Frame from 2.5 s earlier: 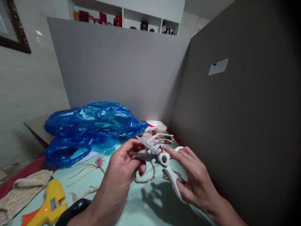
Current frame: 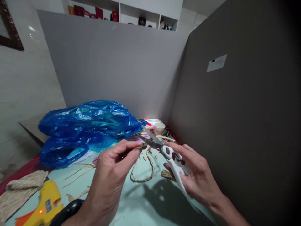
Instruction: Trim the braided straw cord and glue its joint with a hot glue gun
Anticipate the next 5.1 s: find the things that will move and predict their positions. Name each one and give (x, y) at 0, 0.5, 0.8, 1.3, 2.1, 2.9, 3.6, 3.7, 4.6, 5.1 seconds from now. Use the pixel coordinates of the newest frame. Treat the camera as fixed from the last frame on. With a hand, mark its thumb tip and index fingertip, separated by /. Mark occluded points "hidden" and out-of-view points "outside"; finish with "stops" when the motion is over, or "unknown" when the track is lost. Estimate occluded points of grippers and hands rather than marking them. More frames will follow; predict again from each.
white-handled scissors: (167, 152) (168, 154) (168, 154) (168, 152) (190, 134) (189, 134) (173, 142) (167, 151) (169, 155) (169, 154)
braided straw cord: (151, 174) (153, 174) (152, 174) (152, 174) (163, 165) (167, 169) (152, 152) (153, 172) (152, 175) (153, 175)
left hand: (144, 148)/(146, 148) (139, 150)/(142, 156) (140, 149)/(143, 157) (139, 149)/(145, 150) (159, 170)/(164, 173) (167, 177)/(162, 189) (151, 155)/(152, 168) (146, 150)/(148, 160) (145, 152)/(153, 160) (146, 153)/(152, 156)
right hand: (173, 163)/(165, 147) (179, 161)/(169, 143) (180, 158)/(170, 144) (181, 159)/(169, 149) (175, 148)/(176, 138) (175, 150)/(176, 138) (169, 158)/(170, 142) (172, 165)/(168, 147) (182, 160)/(172, 143) (187, 162)/(174, 147)

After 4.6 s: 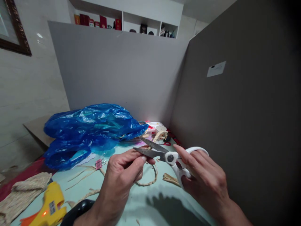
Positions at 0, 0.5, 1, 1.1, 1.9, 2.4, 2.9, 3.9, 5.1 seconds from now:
white-handled scissors: (171, 158) (171, 158) (179, 146) (180, 145) (187, 140) (180, 143) (185, 141) (197, 135) (170, 157)
braided straw cord: (155, 178) (156, 178) (149, 148) (152, 149) (168, 174) (166, 175) (167, 176) (169, 173) (148, 184)
left hand: (148, 155)/(155, 164) (149, 156)/(155, 159) (147, 150)/(150, 149) (149, 151)/(151, 149) (165, 182)/(160, 194) (165, 187)/(160, 201) (169, 186)/(170, 204) (161, 180)/(163, 189) (144, 145)/(142, 141)
right hand: (184, 163)/(174, 147) (189, 166)/(176, 150) (171, 160)/(172, 146) (169, 159)/(170, 146) (174, 155)/(176, 146) (170, 161)/(174, 145) (173, 156)/(176, 143) (182, 148)/(189, 140) (173, 174)/(167, 156)

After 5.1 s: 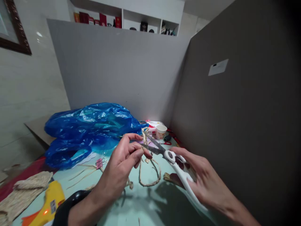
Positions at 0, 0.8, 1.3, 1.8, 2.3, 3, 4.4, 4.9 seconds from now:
white-handled scissors: (170, 157) (168, 157) (167, 159) (169, 156) (178, 144) (190, 139) (180, 145) (185, 141)
braided straw cord: (148, 184) (149, 185) (148, 184) (150, 185) (159, 157) (166, 172) stops
left hand: (144, 145)/(142, 140) (144, 150)/(146, 149) (145, 150)/(148, 156) (147, 149)/(149, 152) (157, 161)/(156, 171) (166, 179)/(161, 191) (167, 177)/(166, 191) (167, 176)/(168, 188)
right hand: (173, 174)/(168, 155) (183, 171)/(169, 153) (180, 165)/(170, 152) (174, 165)/(168, 153) (167, 159)/(169, 148) (176, 155)/(182, 144) (168, 169)/(171, 147) (174, 160)/(174, 151)

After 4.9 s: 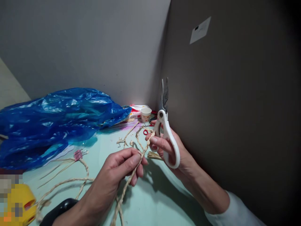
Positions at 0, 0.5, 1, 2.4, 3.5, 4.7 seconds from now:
white-handled scissors: (162, 117) (159, 120) (162, 118) (147, 141) (155, 130) (145, 139)
braided straw cord: (144, 152) (146, 154) (144, 155) (115, 136) (116, 131) (120, 134)
left hand: (144, 155)/(145, 166) (147, 159)/(145, 163) (148, 164)/(145, 159) (113, 141)/(114, 142) (114, 138)/(117, 139) (114, 139)/(120, 134)
right hand: (150, 138)/(153, 129) (148, 146)/(150, 132) (150, 142)/(151, 127) (159, 144)/(147, 132) (157, 139)/(153, 131) (156, 150)/(143, 133)

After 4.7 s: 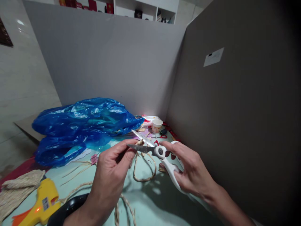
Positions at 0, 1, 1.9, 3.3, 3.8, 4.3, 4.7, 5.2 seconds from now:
white-handled scissors: (160, 152) (161, 149) (185, 131) (198, 126) (201, 125) (194, 128) (186, 132) (171, 140)
braided straw cord: (140, 144) (143, 145) (163, 162) (165, 166) (165, 167) (167, 168) (160, 162) (143, 146)
left hand: (135, 148)/(139, 144) (141, 146)/(144, 149) (159, 165)/(158, 182) (165, 173)/(168, 188) (163, 178)/(166, 185) (172, 177)/(172, 176) (163, 169)/(162, 172) (144, 152)/(143, 148)
right hand: (170, 165)/(159, 146) (163, 159)/(159, 151) (173, 146)/(172, 134) (180, 142)/(185, 131) (182, 142)/(188, 131) (176, 148)/(181, 135) (170, 152)/(173, 138) (164, 159)/(167, 142)

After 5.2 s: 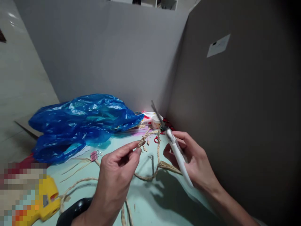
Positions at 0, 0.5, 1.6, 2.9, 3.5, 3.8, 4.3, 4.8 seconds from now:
white-handled scissors: (171, 136) (160, 146) (162, 146) (170, 135) (189, 125) (186, 125) (187, 124) (171, 140)
braided straw cord: (142, 142) (137, 146) (137, 137) (148, 142) (161, 155) (156, 157) (158, 155) (142, 142)
left hand: (143, 148)/(142, 145) (137, 145)/(139, 140) (138, 146)/(141, 136) (145, 147)/(148, 142) (157, 161)/(159, 163) (152, 155)/(151, 164) (154, 157)/(154, 164) (144, 147)/(144, 145)
right hand: (164, 155)/(167, 138) (173, 161)/(162, 140) (169, 154)/(164, 145) (163, 149)/(163, 139) (178, 138)/(176, 130) (173, 140)/(172, 131) (174, 141)/(174, 132) (172, 151)/(170, 136)

